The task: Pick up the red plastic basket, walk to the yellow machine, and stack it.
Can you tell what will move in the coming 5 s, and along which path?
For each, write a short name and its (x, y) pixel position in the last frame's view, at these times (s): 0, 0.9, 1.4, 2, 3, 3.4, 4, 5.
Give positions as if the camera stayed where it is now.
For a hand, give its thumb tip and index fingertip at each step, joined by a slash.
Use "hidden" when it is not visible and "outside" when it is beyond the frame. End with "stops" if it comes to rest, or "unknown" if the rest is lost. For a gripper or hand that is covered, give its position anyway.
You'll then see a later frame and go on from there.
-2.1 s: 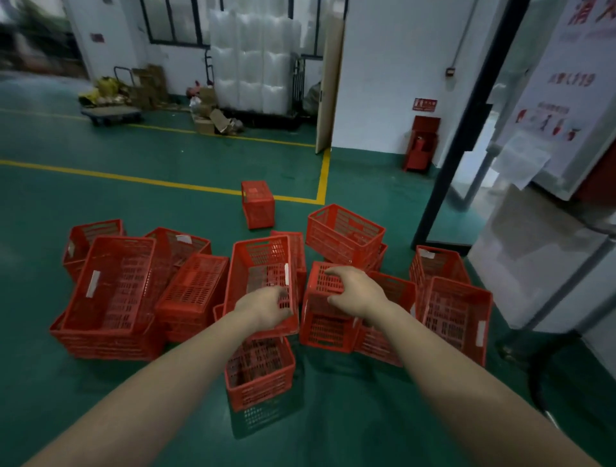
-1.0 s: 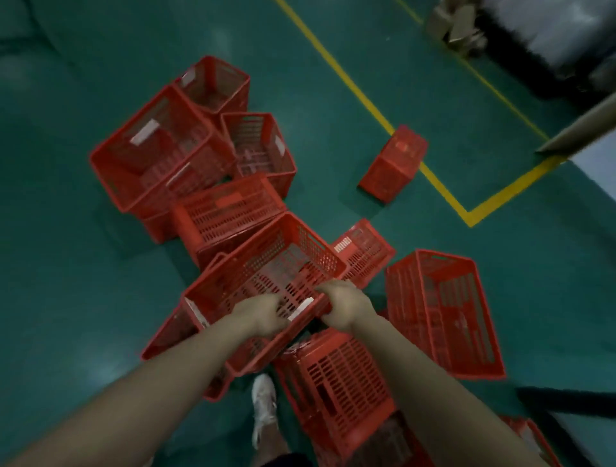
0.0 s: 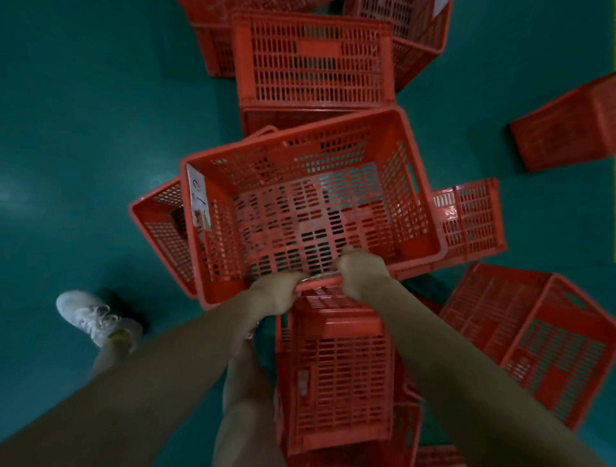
red plastic basket: (310, 207) (20, 238) outside hidden hidden hidden hidden hidden
left hand: (299, 290)/(308, 272) outside unknown
right hand: (347, 279)/(335, 268) outside unknown

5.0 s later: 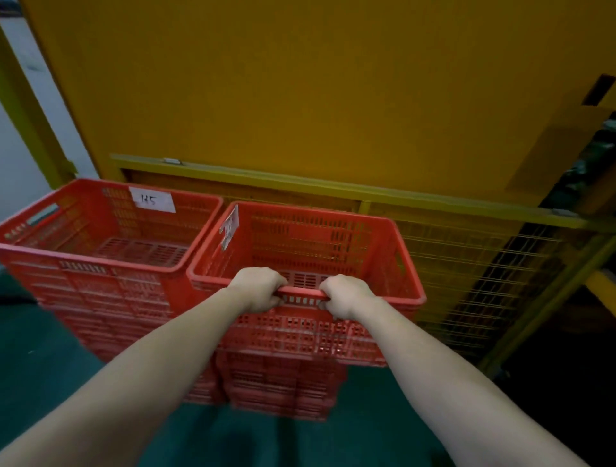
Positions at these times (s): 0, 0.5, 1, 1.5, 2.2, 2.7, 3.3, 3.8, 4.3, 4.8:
red plastic basket: (306, 274) (294, 251) (293, 249) (290, 252) (289, 255) (284, 255) (252, 273) hidden hidden hidden
left hand: (283, 298)/(282, 292) (270, 281)/(268, 278) (267, 275)/(268, 271) (263, 281)/(265, 279) (266, 289)/(266, 285) (277, 296)/(272, 288) (392, 404)/(418, 373) unknown
right hand: (320, 301)/(324, 301) (305, 283)/(306, 284) (303, 277)/(301, 278) (300, 285)/(300, 284) (300, 292)/(308, 291) (305, 297)/(302, 287) outside/(455, 440) unknown

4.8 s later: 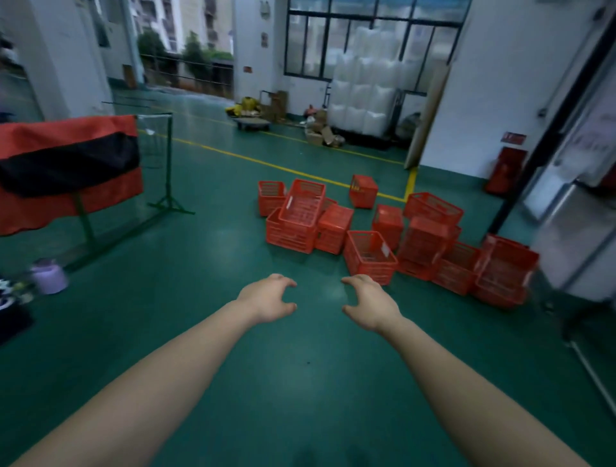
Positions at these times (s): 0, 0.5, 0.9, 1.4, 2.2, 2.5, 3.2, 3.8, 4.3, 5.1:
red plastic basket: (303, 205) (303, 205) (303, 205) (303, 205) (303, 205) (303, 205) (300, 201) (298, 203) (299, 190) (273, 200)
left hand: (297, 304)/(296, 281) (307, 217)/(307, 206) (318, 188)/(317, 182) (334, 166)/(332, 162) (326, 157)/(323, 156) (320, 166)/(314, 167) (319, 202)/(312, 204) (314, 206)/(313, 206) (305, 190)/(305, 192) (281, 192)/(278, 192)
right hand: (344, 306)/(343, 279) (334, 219)/(337, 203) (340, 186)/(342, 174) (351, 163)/(349, 153) (333, 157)/(329, 152) (325, 164)/(320, 163) (320, 196)/(314, 198) (318, 198)/(317, 201) (308, 182)/(306, 185) (277, 181)/(276, 184)

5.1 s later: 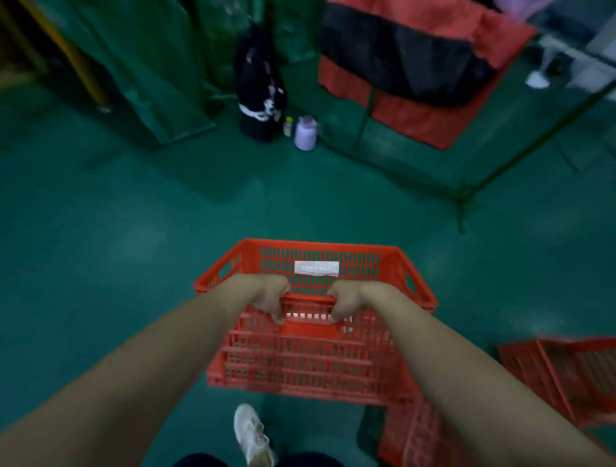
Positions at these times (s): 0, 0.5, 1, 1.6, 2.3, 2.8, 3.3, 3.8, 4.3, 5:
red plastic basket: (314, 320) (146, 243) outside outside outside outside outside outside outside outside
left hand: (277, 325)/(284, 317) (85, 253)/(86, 242) outside outside outside outside outside outside outside outside
right hand: (334, 318)/(330, 314) (152, 222)/(149, 221) outside outside outside outside outside outside outside outside

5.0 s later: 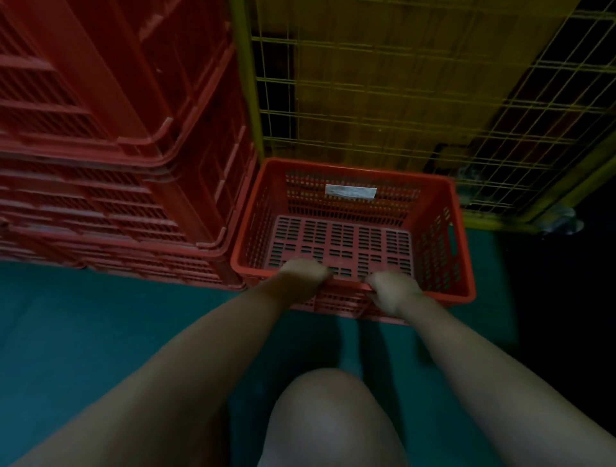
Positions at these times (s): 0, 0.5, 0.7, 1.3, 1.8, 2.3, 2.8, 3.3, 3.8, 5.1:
red plastic basket: (352, 237) (348, 225) (348, 224) (352, 231) (352, 231) (352, 231) hidden hidden hidden hidden
left hand: (324, 285)/(322, 285) (325, 274)/(322, 273) (322, 274)/(321, 273) (331, 221)/(336, 202) unknown
right hand: (368, 291)/(365, 290) (366, 275)/(364, 276) (366, 279)/(363, 279) (422, 233)/(401, 200) unknown

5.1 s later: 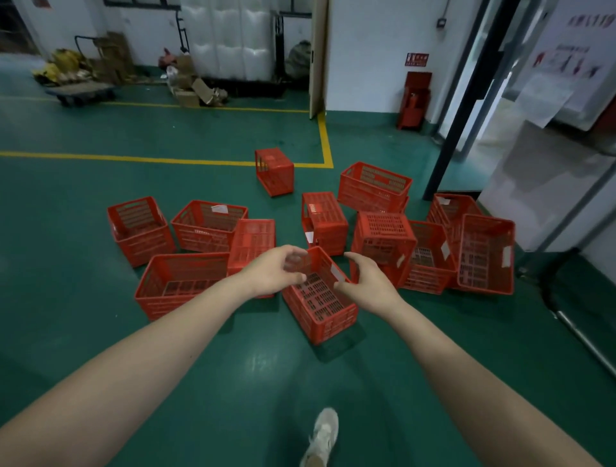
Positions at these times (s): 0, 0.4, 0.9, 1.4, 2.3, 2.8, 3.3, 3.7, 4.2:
red plastic basket: (320, 299) (320, 299) (320, 299) (320, 299) (319, 290) (322, 287) (319, 296) (314, 285) (318, 299)
left hand: (305, 279)/(306, 253) (316, 207)/(316, 193) (316, 199)/(323, 191) (303, 234)/(313, 234) (287, 293)/(296, 294) (296, 284)/(302, 293) (308, 282)/(309, 285) (312, 263)/(314, 265) (317, 259)/(326, 266)
right hand: (334, 283)/(346, 251) (333, 202)/(342, 186) (329, 194)/(341, 186) (314, 243)/(323, 243) (291, 297)/(297, 296) (306, 296)/(303, 295) (313, 292)/(314, 297) (306, 275)/(309, 281) (300, 271)/(299, 275)

